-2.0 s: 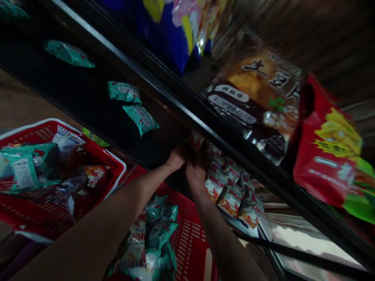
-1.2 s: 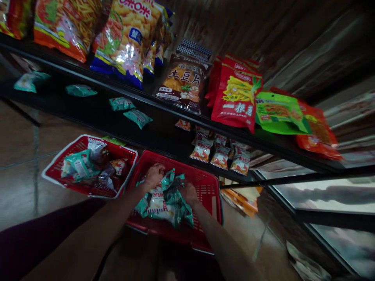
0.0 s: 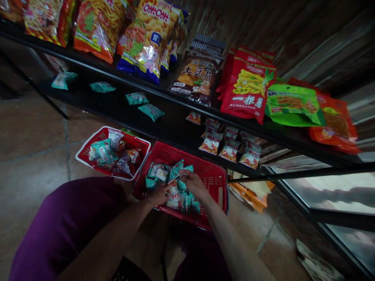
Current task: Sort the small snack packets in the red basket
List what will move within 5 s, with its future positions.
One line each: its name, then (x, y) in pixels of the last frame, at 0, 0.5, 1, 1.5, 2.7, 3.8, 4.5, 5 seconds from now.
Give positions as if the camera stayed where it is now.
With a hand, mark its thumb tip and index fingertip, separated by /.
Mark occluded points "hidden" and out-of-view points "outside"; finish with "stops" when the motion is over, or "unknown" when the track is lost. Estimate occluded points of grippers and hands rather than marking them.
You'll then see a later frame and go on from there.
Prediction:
white and orange snack packet with striped edges: (173, 195) (173, 183) (183, 164) (190, 155) (195, 170) (194, 174) (193, 162) (187, 146)
left hand: (194, 199)/(198, 197) (194, 188)/(194, 187) (201, 168)/(197, 168) (203, 158)/(200, 158) (207, 187)/(201, 188) (218, 168)/(213, 171) (206, 153)/(205, 156) (195, 144)/(195, 145)
right hand: (208, 178)/(205, 175) (217, 177)/(212, 174) (217, 169)/(214, 170) (223, 165)/(222, 165) (228, 157)/(225, 156) (220, 161)/(218, 160) (229, 152)/(227, 149) (216, 167)/(217, 169)

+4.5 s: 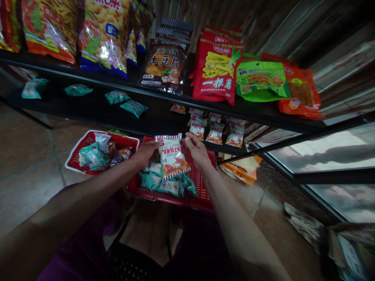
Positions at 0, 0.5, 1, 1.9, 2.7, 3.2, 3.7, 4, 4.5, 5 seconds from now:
white and orange snack packet with striped edges: (172, 155) (164, 141) (168, 145) (162, 150) (163, 155) (164, 157) (163, 156) (164, 157) (168, 159) (169, 156)
left hand: (189, 145)/(188, 148) (177, 138)/(177, 139) (179, 143)/(180, 142) (176, 137)/(175, 138) (175, 141)/(175, 144) (183, 141)/(183, 142) (175, 136)/(174, 139) (175, 136)/(175, 139) (180, 138)/(178, 142) (180, 143)/(179, 141)
right hand: (210, 140)/(209, 138) (198, 156)/(201, 158) (197, 158)/(201, 159) (198, 162)/(201, 161) (203, 155)/(206, 156) (204, 155)/(207, 157) (203, 156)/(207, 159) (204, 157)/(208, 161) (209, 158)/(213, 163) (207, 155)/(209, 160)

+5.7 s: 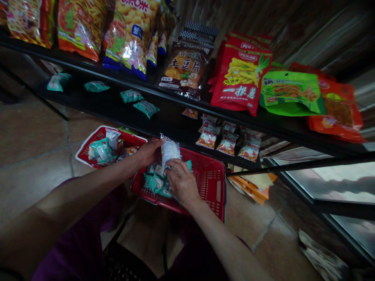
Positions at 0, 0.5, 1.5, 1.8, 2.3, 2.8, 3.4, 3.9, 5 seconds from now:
white and orange snack packet with striped edges: (171, 153) (168, 152) (180, 166) (183, 164) (185, 162) (187, 161) (185, 160) (178, 174) (174, 158)
left hand: (192, 142)/(191, 145) (188, 143)/(186, 143) (202, 156)/(198, 156) (203, 160)/(203, 156) (207, 167)/(206, 162) (206, 172)/(208, 162) (197, 172)/(202, 154) (203, 164)/(204, 160) (193, 148)/(190, 149)
right hand: (193, 174)/(189, 175) (190, 178)/(186, 177) (218, 153)/(219, 158) (221, 151)/(222, 156) (224, 150)/(225, 156) (226, 150)/(227, 154) (225, 148)/(225, 153) (205, 157)/(202, 160) (216, 166)/(217, 166)

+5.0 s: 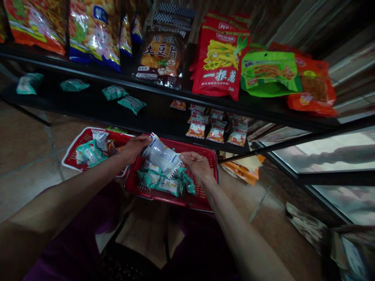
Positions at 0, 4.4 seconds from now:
white and orange snack packet with striped edges: (162, 155) (171, 164)

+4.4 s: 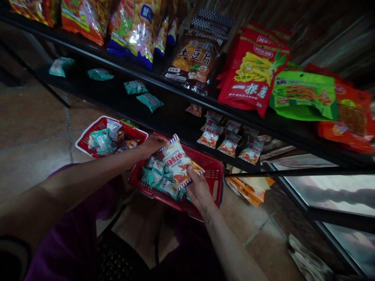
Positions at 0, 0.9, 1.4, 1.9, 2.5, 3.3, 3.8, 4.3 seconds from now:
white and orange snack packet with striped edges: (181, 162) (172, 160) (180, 153) (181, 150) (183, 149) (180, 144) (168, 149) (178, 150)
right hand: (214, 167)/(211, 162) (204, 172)/(205, 168) (210, 165)/(212, 164) (207, 166)/(212, 162) (207, 164)/(211, 161) (204, 160)/(209, 157) (196, 165)/(199, 162) (202, 165)/(204, 162)

